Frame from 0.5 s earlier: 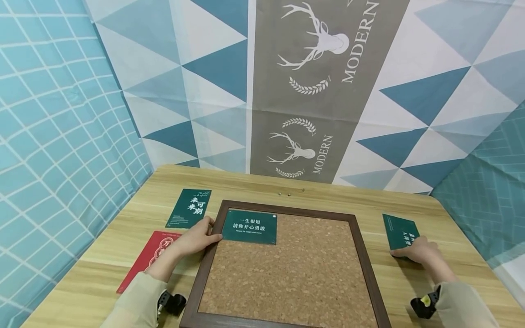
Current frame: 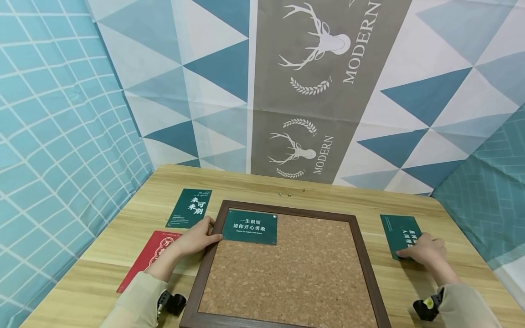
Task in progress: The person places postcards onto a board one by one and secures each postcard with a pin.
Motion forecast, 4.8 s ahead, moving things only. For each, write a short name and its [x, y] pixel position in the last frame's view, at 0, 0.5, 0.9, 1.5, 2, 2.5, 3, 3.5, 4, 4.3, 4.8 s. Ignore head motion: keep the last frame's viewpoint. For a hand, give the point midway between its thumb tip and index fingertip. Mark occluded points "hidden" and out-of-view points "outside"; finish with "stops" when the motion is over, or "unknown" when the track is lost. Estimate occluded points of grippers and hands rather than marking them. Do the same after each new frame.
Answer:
green postcard reading 星河滚烫 人间理想: [402, 237] [405, 236] [407, 231] [405, 227] [400, 221] [397, 215] [387, 209] [374, 204] [361, 206] [350, 206] [332, 209]
right hand: [412, 250] [429, 243] [433, 237] [434, 230] [426, 219] [420, 211] [412, 206] [395, 204] [385, 205] [374, 206] [357, 206]

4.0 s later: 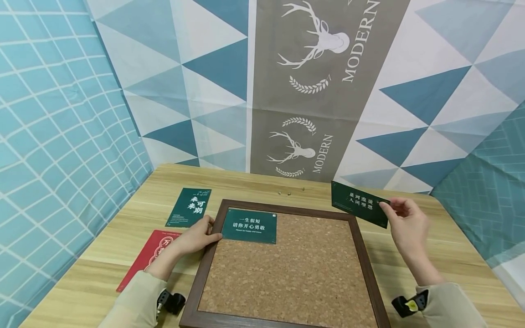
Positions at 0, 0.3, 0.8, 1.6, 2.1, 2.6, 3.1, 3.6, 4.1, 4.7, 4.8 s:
green postcard reading 星河滚烫 人间理想: [360, 204] [350, 205] [331, 208] [300, 229] [280, 249] [263, 261] [252, 267] [244, 269] stops
right hand: [384, 203] [374, 204] [356, 204] [324, 217] [302, 234] [284, 246] [273, 251] [266, 255] stops

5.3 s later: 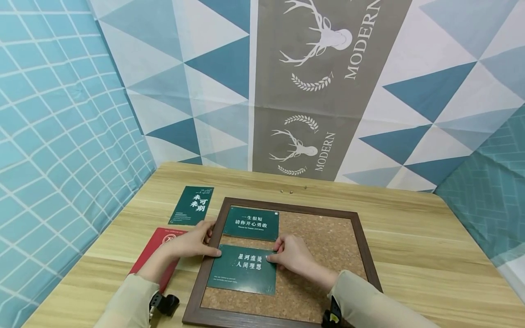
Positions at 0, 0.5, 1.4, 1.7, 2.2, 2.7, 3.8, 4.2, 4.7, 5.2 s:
right hand: [267, 257] [273, 248] [290, 212] [289, 202] [288, 196] [287, 193] [287, 197] stops

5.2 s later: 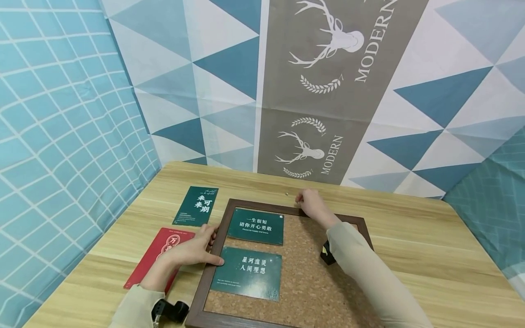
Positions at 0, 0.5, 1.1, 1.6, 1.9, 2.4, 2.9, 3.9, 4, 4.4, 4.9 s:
small metal pin: [297, 200] [300, 202] [301, 212] [302, 218] [298, 226] [291, 238] [288, 244] [278, 255] stops
right hand: [295, 203] [296, 204] [297, 214] [298, 221] [294, 229] [286, 242] [284, 247] [274, 258] stops

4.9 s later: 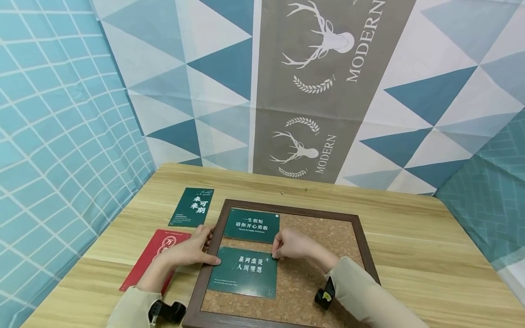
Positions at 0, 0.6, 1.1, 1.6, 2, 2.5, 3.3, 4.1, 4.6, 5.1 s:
left hand: [213, 245] [213, 245] [213, 245] [213, 245] [213, 245] [213, 245] [204, 239] [158, 232] [160, 241] [162, 244]
right hand: [270, 258] [271, 260] [272, 256] [293, 246] [306, 246] [328, 245] [356, 244] [365, 250] stops

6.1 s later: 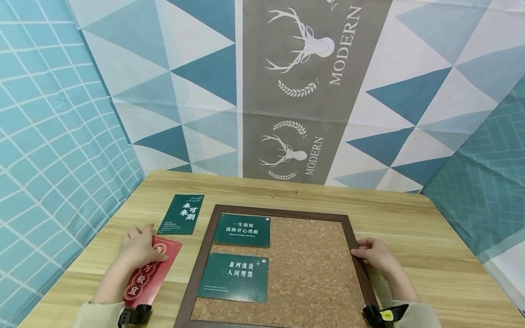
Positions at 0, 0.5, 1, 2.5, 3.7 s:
red postcard: [146, 271] [147, 268] [149, 261] [175, 243] [202, 238]
left hand: [151, 242] [144, 234] [145, 236] [155, 221] [180, 225]

